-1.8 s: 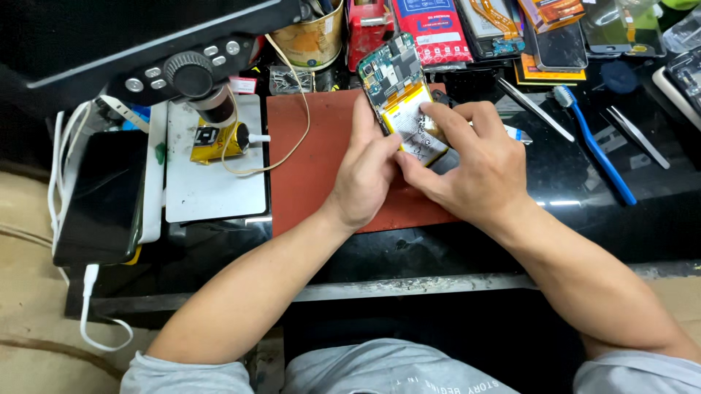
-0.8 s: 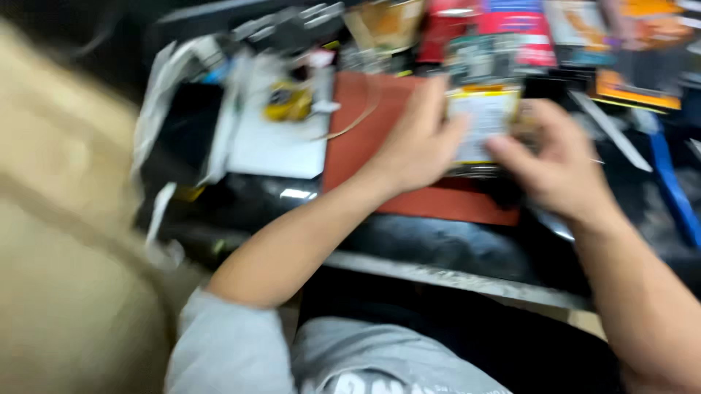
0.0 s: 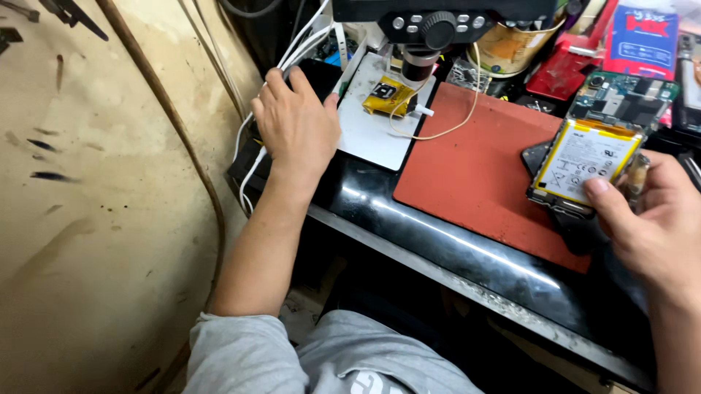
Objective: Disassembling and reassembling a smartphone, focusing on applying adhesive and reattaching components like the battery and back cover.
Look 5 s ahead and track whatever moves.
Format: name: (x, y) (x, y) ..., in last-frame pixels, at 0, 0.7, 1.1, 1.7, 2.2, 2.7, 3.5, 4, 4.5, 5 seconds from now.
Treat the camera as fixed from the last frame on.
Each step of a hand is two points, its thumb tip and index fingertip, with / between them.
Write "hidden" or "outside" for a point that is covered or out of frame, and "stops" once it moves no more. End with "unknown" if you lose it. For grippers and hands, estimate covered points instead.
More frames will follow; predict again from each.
opened smartphone with yellow-edged battery: (600, 142) (580, 158) (582, 155) (587, 152) (587, 141) (618, 131) (590, 124) (585, 123) (587, 119) (590, 114)
small screwdriver: (635, 181) (625, 191) (628, 188) (628, 188) (631, 172) (666, 171) (634, 165) (631, 163) (631, 162) (643, 168)
left hand: (334, 95)/(296, 77) (332, 94)/(291, 68) (332, 94)/(289, 68) (332, 96)/(290, 68) (338, 101)/(295, 69) (603, 158)/(595, 100) (592, 139)/(600, 131) (585, 137)/(590, 136) (587, 128)/(587, 135) (586, 122)/(595, 129)
right hand: (594, 180)/(613, 163) (585, 193)/(597, 171) (588, 192)/(602, 168) (588, 189)/(602, 162) (589, 178)/(604, 149) (616, 170)/(635, 144) (631, 169)/(638, 152) (627, 166)/(628, 155) (630, 167)/(629, 155) (637, 167)/(634, 152)

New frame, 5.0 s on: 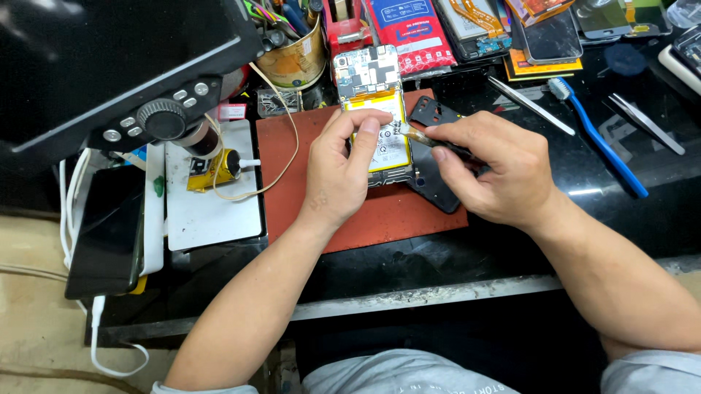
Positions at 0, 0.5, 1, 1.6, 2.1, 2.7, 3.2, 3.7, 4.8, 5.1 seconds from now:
opened smartphone with yellow-edged battery: (375, 114) (375, 115) (364, 108) (326, 92) (358, 117) (397, 161) (405, 166) (396, 163) (388, 166) (388, 167)
small screwdriver: (440, 143) (438, 140) (444, 128) (458, 144) (467, 124) (467, 126) (482, 124) (495, 116) stops
black plastic motherboard cover: (429, 112) (429, 112) (429, 112) (429, 112) (432, 116) (421, 113) (439, 102) (456, 87) stops
left hand: (374, 124)/(389, 122) (383, 132)/(389, 125) (373, 126)/(380, 107) (326, 103)/(326, 85) (357, 115)/(328, 74) (397, 161)/(394, 110) (406, 166)/(404, 117) (410, 151)/(390, 130) (402, 149)/(385, 134) (397, 149)/(382, 133)
right hand: (436, 145)/(426, 133) (434, 143)/(426, 126) (443, 134)/(437, 107) (439, 158)/(433, 136) (441, 135)/(450, 99) (436, 134)/(440, 97) (445, 127)/(455, 88) (456, 113)/(470, 77) stops

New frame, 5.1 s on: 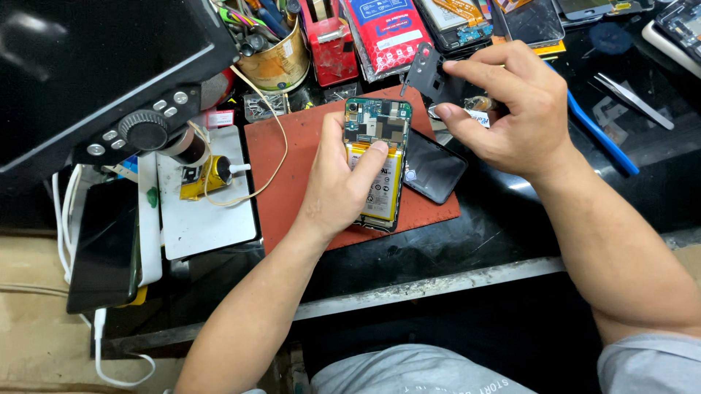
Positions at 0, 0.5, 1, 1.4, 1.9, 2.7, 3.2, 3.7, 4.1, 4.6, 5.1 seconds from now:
opened smartphone with yellow-edged battery: (375, 162) (373, 162) (379, 162) (376, 167) (377, 167) (388, 171) (386, 174) (366, 169) (361, 169) (364, 169) (369, 165)
small screwdriver: (480, 104) (478, 104) (472, 122) (471, 123) (455, 139) (431, 154) (431, 155) (437, 115) (428, 126) (425, 130) (430, 133)
black plastic motherboard cover: (430, 73) (429, 74) (420, 92) (418, 92) (403, 111) (390, 130) (389, 132) (372, 127) (368, 126) (370, 128) (376, 128)
left hand: (381, 143)/(367, 128) (378, 142)/(365, 128) (371, 143)/(369, 132) (394, 147)/(367, 137) (387, 148)/(367, 133) (376, 142)/(384, 136) (386, 140)/(384, 139) (368, 138)/(355, 145) (365, 138)/(351, 144) (368, 142)/(350, 147) (377, 146)/(362, 150)
right hand: (440, 102)/(450, 65) (439, 103)/(449, 68) (430, 115)/(440, 78) (429, 117)/(439, 81) (418, 138)/(421, 99) (408, 153)/(405, 118) (409, 155)/(404, 120) (449, 120)/(422, 77) (425, 129)/(423, 121) (423, 134)/(416, 126) (436, 132)/(427, 98)

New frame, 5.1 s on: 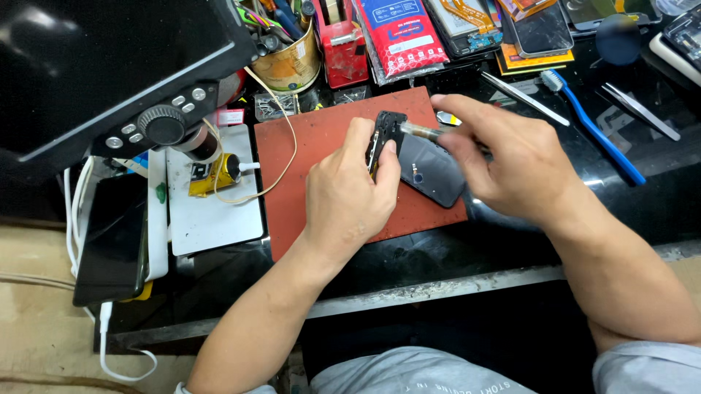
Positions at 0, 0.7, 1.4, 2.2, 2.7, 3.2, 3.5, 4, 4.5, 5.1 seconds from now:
opened smartphone with yellow-edged battery: (379, 166) (382, 167) (383, 165) (388, 154) (386, 160) (382, 159) (383, 160) (383, 156) (380, 149) (379, 148)
black plastic motherboard cover: (388, 130) (393, 130) (393, 128) (384, 109) (381, 109) (377, 108) (378, 107) (377, 107) (372, 101) (369, 98)
left hand: (387, 148)/(372, 152) (393, 149)/(380, 148) (391, 148)/(379, 141) (402, 146)/(357, 92) (390, 136)/(396, 131) (387, 134)/(394, 132) (391, 135)/(395, 134) (371, 135)/(384, 149) (381, 131)/(390, 132) (383, 128)/(391, 124)
right hand: (446, 136)/(439, 103) (457, 130)/(440, 107) (449, 140)/(436, 110) (447, 133)/(430, 125) (448, 132)/(431, 123) (447, 137)/(432, 124) (446, 139)/(430, 124) (434, 144)/(428, 128) (440, 147)/(434, 133) (438, 149)/(431, 143)

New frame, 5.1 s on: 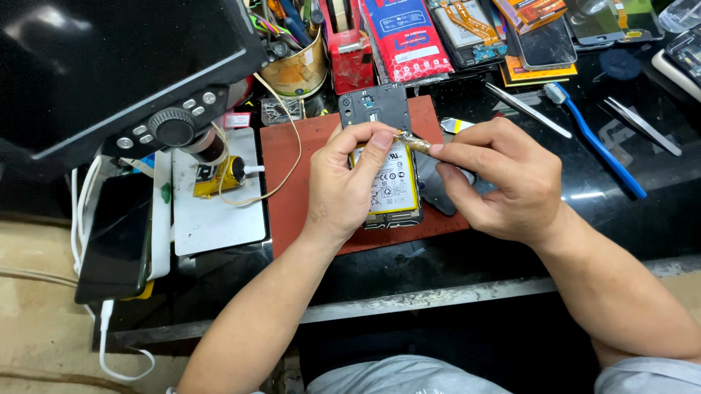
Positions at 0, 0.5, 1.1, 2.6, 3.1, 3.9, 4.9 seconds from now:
opened smartphone with yellow-edged battery: (381, 155) (380, 155) (338, 102) (342, 106) (344, 105) (383, 138) (389, 140)
small screwdriver: (436, 151) (437, 151) (431, 156) (415, 172) (421, 177) (433, 149) (435, 148)
black plastic motherboard cover: (373, 106) (373, 107) (307, 77) (314, 81) (318, 80) (357, 103) (363, 104)
left hand: (386, 136)/(394, 132) (387, 136)/(394, 134) (344, 142)/(324, 78) (352, 150)/(332, 79) (356, 152)/(336, 79) (385, 143)/(391, 135) (393, 144)/(397, 142)
right hand: (440, 158)/(433, 152) (439, 157)/(431, 147) (440, 160)/(430, 160) (419, 173)/(409, 147) (409, 184)/(402, 151) (443, 152)/(436, 138) (445, 150)/(434, 139)

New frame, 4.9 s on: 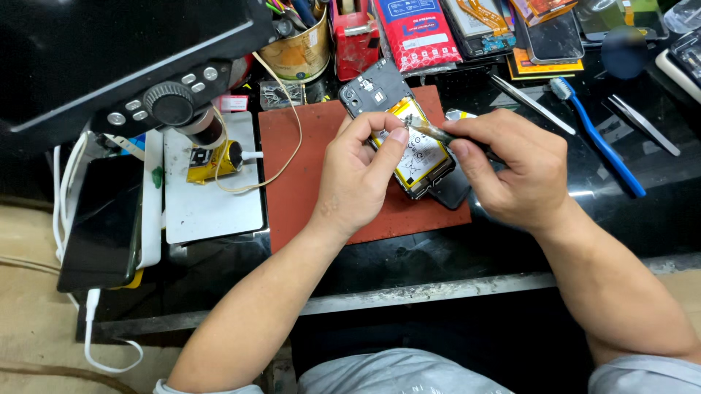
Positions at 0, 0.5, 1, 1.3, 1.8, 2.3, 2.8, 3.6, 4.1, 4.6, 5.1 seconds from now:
opened smartphone with yellow-edged battery: (398, 128) (395, 125) (393, 124) (355, 93) (355, 90) (365, 93) (362, 93) (343, 89) (337, 97) (350, 112) (423, 166)
small screwdriver: (447, 138) (454, 143) (456, 145) (447, 152) (441, 161) (429, 164) (420, 164) (432, 147) (439, 164) (439, 167) (502, 129)
black plastic motherboard cover: (372, 89) (370, 86) (368, 85) (324, 64) (325, 63) (341, 63) (339, 62) (313, 59) (307, 68) (330, 75) (428, 126)
tiny metal bracket: (423, 172) (423, 172) (423, 172) (423, 172) (423, 172) (423, 172) (423, 172) (423, 172) (431, 160) (440, 146) (451, 130)
left hand: (402, 133)/(405, 131) (398, 131)/(403, 130) (392, 130)/(401, 123) (360, 123)/(334, 62) (363, 128)/(331, 61) (375, 138)/(351, 62) (372, 137)/(349, 61) (355, 121)/(318, 56) (339, 113)/(303, 50) (341, 123)/(306, 50) (425, 168)/(404, 89)
right hand: (457, 140)/(446, 128) (464, 144)/(454, 133) (468, 144)/(457, 134) (454, 154)/(445, 136) (437, 163)/(429, 138) (431, 168)/(415, 140) (422, 170)/(413, 129) (445, 156)/(427, 124) (430, 183)/(433, 169) (432, 179)/(431, 174) (449, 140)/(476, 135)

